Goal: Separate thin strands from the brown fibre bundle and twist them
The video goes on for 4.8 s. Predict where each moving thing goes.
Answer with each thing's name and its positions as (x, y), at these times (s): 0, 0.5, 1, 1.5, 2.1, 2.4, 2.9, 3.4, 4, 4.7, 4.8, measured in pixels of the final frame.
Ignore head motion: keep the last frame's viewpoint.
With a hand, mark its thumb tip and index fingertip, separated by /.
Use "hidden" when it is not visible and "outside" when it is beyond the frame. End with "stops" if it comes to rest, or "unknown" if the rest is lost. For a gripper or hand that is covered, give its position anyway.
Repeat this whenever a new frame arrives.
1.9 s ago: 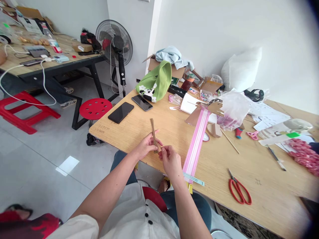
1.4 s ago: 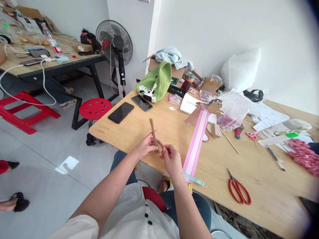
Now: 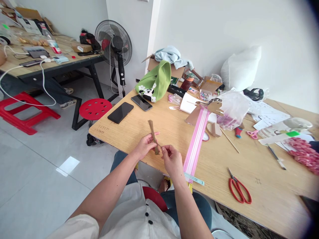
small bunch of thin brown strands: (159, 145) (159, 146) (159, 146) (160, 146) (161, 146) (161, 146) (161, 148) (163, 150) (164, 153) (168, 158) (170, 161)
left hand: (157, 146)/(160, 133) (158, 146)/(160, 134) (157, 145)/(161, 134) (161, 148)/(161, 133) (160, 142)/(161, 134) (161, 142)/(161, 134) (159, 140)/(159, 133) stops
right hand: (163, 147)/(161, 151) (163, 147)/(161, 151) (162, 148)/(161, 152) (165, 147)/(163, 151) (165, 149)/(164, 153) (165, 150)/(165, 155) (167, 152)/(166, 157) (170, 156)/(170, 164) (174, 161)/(173, 169) (182, 172)/(182, 181) (184, 174)/(184, 183)

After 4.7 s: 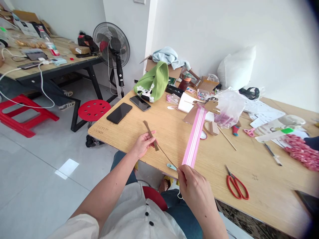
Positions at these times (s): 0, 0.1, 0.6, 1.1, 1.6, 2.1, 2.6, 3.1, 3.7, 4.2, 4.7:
thick brown fibre bundle: (151, 135) (150, 135) (150, 135) (152, 135) (153, 134) (152, 134) (154, 134) (156, 125) (159, 109) (157, 112) (157, 112)
small bunch of thin brown strands: (166, 157) (168, 159) (204, 165) (216, 157) stops
red-handled scissors: (236, 184) (236, 184) (236, 184) (236, 184) (236, 181) (233, 180) (231, 182) (228, 178) (215, 160) (202, 141) (162, 121)
left hand: (156, 138)/(157, 132) (156, 138)/(156, 132) (156, 138)/(155, 131) (158, 140)/(156, 131) (159, 140)/(157, 131) (158, 140)/(156, 132) (159, 138)/(158, 132) (159, 128)/(160, 128) (162, 113)/(159, 111) (158, 112)/(155, 108) (156, 122)/(154, 116)
right hand: (180, 169)/(180, 178) (182, 171)/(183, 180) (223, 183)/(220, 191) (224, 171)/(219, 172) (235, 181)/(228, 173) (236, 186)/(232, 178) (236, 186)/(234, 188) (231, 182)/(230, 186) unknown

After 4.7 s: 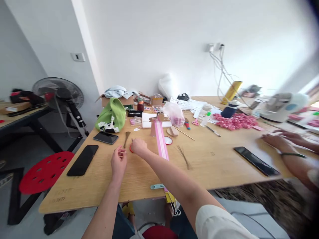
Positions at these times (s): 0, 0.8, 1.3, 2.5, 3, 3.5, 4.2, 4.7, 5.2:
small bunch of thin brown strands: (184, 157) (184, 157) (184, 157) (184, 156) (196, 175) (200, 178) (184, 148) (185, 145) (187, 147)
left hand: (126, 152)/(122, 147) (123, 157)/(121, 153) (124, 158)/(123, 153) (124, 157)/(121, 152) (124, 157)/(122, 152) (124, 157)/(122, 152) (181, 154)/(177, 149) (192, 138)/(189, 140) (195, 142)/(192, 144)
right hand: (130, 146)/(132, 146) (216, 163)/(215, 168) (217, 163)/(214, 168) (187, 163)/(193, 165) (208, 187)/(211, 195) (205, 185)/(205, 198) (191, 157)/(189, 165) (204, 145)/(191, 150) (197, 152)/(192, 155)

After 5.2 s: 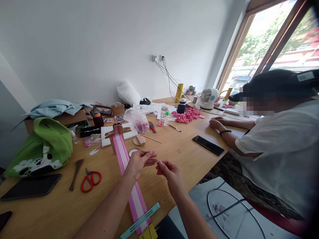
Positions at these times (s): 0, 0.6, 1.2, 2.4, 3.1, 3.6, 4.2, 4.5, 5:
small bunch of thin brown strands: (151, 158) (154, 162) (155, 167) (141, 154) (152, 167) (146, 160) (133, 149) (137, 153) (147, 158)
left hand: (155, 151)/(155, 153) (159, 157)/(158, 156) (162, 163)/(161, 162) (151, 154)/(150, 151) (161, 163)/(160, 161) (156, 160)/(155, 157) (144, 150)/(143, 147) (148, 152)/(147, 150) (158, 160)/(156, 157)
right hand: (160, 161)/(157, 166) (167, 164)/(163, 169) (162, 169)/(160, 172) (179, 174)/(177, 179) (164, 173)/(163, 178) (169, 170)/(169, 177) (180, 168)/(180, 174) (181, 171)/(179, 175) (173, 171)/(170, 169)

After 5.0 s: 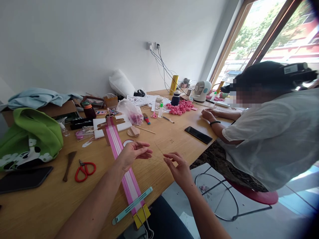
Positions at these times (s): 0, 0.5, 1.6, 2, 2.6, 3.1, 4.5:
small bunch of thin brown strands: (140, 147) (142, 149) (138, 146) (130, 141) (138, 146) (142, 149) (136, 145)
left hand: (151, 148)/(149, 146) (153, 150)/(151, 147) (148, 147)/(146, 144) (140, 142)/(139, 139) (148, 147)/(146, 144) (153, 151)/(151, 148) (148, 144)/(144, 142)
right hand: (165, 158)/(162, 156) (159, 159)/(157, 163) (165, 159)/(163, 163) (173, 156)/(172, 160) (177, 157)/(175, 159) (165, 158)/(162, 158) (174, 159)/(172, 162)

